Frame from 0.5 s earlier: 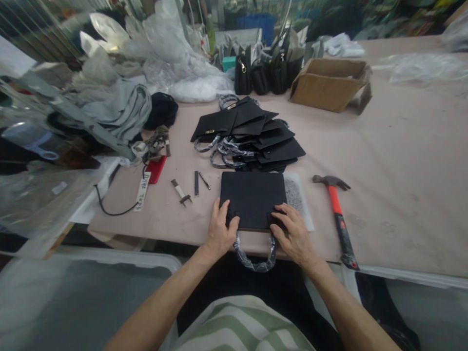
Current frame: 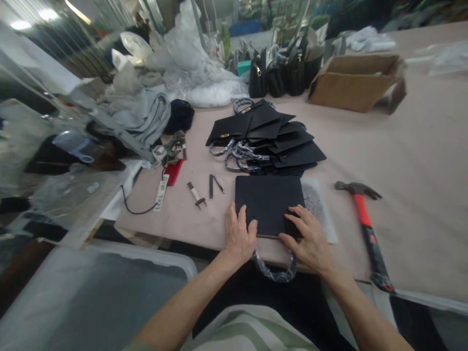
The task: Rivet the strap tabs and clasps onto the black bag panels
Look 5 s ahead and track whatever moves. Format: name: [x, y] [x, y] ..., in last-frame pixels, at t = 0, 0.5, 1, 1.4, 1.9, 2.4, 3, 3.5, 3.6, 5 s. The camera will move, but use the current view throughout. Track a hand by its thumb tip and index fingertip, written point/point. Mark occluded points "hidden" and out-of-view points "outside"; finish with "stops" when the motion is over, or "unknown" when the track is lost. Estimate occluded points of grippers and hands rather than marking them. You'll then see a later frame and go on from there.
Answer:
flat steel chisel punch: [211, 186] [211, 186] [209, 185] [240, 195] [254, 209] [257, 212] [264, 214] [259, 207] [254, 203] [261, 210]
left hand: [252, 220]/[244, 206] [212, 189]/[209, 190] [214, 189]/[211, 191] [249, 204]/[244, 197] [259, 216]/[262, 213] [262, 217]/[265, 215] [266, 218]/[270, 217] [264, 213]/[265, 212] [261, 208]/[258, 205] [265, 216]/[267, 215]
right hand: [282, 233]/[286, 217] [280, 230]/[283, 215] [281, 231]/[283, 216] [280, 231]/[283, 216] [280, 231]/[282, 214] [280, 231]/[282, 214] [282, 232]/[284, 216] [364, 223]/[365, 221] [362, 228]/[363, 225] [354, 231]/[357, 228]

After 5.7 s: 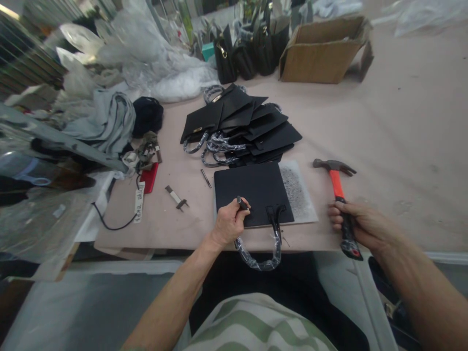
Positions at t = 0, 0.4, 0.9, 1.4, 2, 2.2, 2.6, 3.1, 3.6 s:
red and black claw hammer: [340, 200] [366, 168] [313, 193] [306, 214] [287, 184] stops
right hand: [333, 203]/[335, 205] [348, 182]/[343, 196] [316, 215]/[323, 228] [326, 229]/[338, 246] [276, 196]/[286, 197] stops

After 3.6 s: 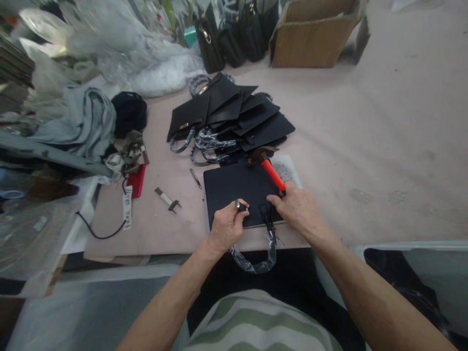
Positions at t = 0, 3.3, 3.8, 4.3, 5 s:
black bag panel with wrapped handle: [241, 194] hidden hidden [258, 185] [254, 194]
red and black claw hammer: [280, 184] [350, 187] stops
flat steel chisel punch: [241, 206] hidden hidden hidden [191, 207]

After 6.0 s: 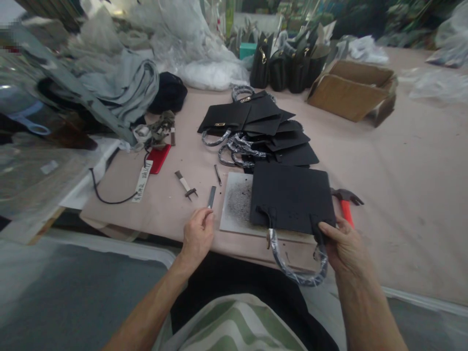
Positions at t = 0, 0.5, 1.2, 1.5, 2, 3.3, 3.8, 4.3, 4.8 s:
black bag panel with wrapped handle: [291, 198] [300, 179] [297, 187] [264, 198] [256, 197] [258, 200] stops
thin round hole punch: [218, 175] [218, 175] [218, 175] [218, 175] [218, 175] [218, 175] [219, 169] [257, 204] [257, 205]
left hand: [210, 214]/[214, 213] [243, 226]/[243, 213] [258, 247]/[262, 230] [244, 250]/[251, 245] [235, 224]/[233, 209] [212, 188]/[214, 191] [221, 178]/[221, 177] [264, 201]/[256, 199] [263, 204]/[260, 205]
right hand: [316, 225]/[327, 215] [319, 201]/[328, 192] [322, 212]/[332, 204] [288, 213]/[298, 204] [279, 217]/[289, 209] [264, 218]/[269, 203] [265, 217]/[270, 203] [265, 219]/[269, 203] [268, 221]/[270, 208]

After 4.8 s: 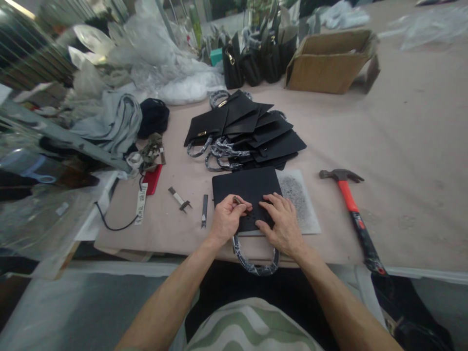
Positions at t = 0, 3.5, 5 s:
thin round hole punch: [243, 205] [200, 197] [194, 201]
left hand: [247, 203]/[246, 204] [205, 200]/[204, 195] [168, 232]/[166, 222]

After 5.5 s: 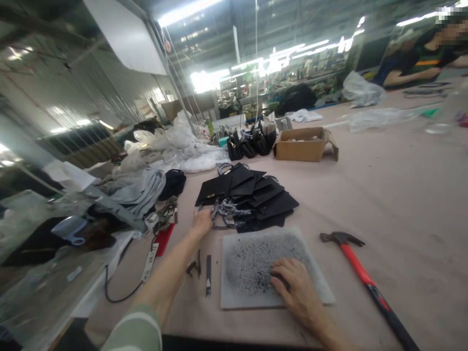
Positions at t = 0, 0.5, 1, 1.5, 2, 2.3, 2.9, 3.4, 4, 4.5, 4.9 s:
black bag panel with wrapped handle: [215, 190] [223, 243] [247, 261] [248, 260] [251, 258] stops
two-pronged metal punch: [192, 267] [192, 267] [192, 267] [192, 267] [192, 267] [181, 258] [182, 257] [204, 265] [205, 271] [213, 269] [212, 271]
left hand: [210, 215]/[212, 211] [248, 298]/[253, 286] outside outside [264, 347]/[265, 344] [189, 263]/[189, 266] [189, 259]/[187, 261] [213, 268]/[211, 265] [216, 273]/[217, 272] [222, 273]/[225, 270] [222, 275]/[224, 274]
right hand: [272, 276]/[270, 276] [278, 270]/[276, 258] [260, 287]/[257, 269] [249, 291]/[239, 272] stops

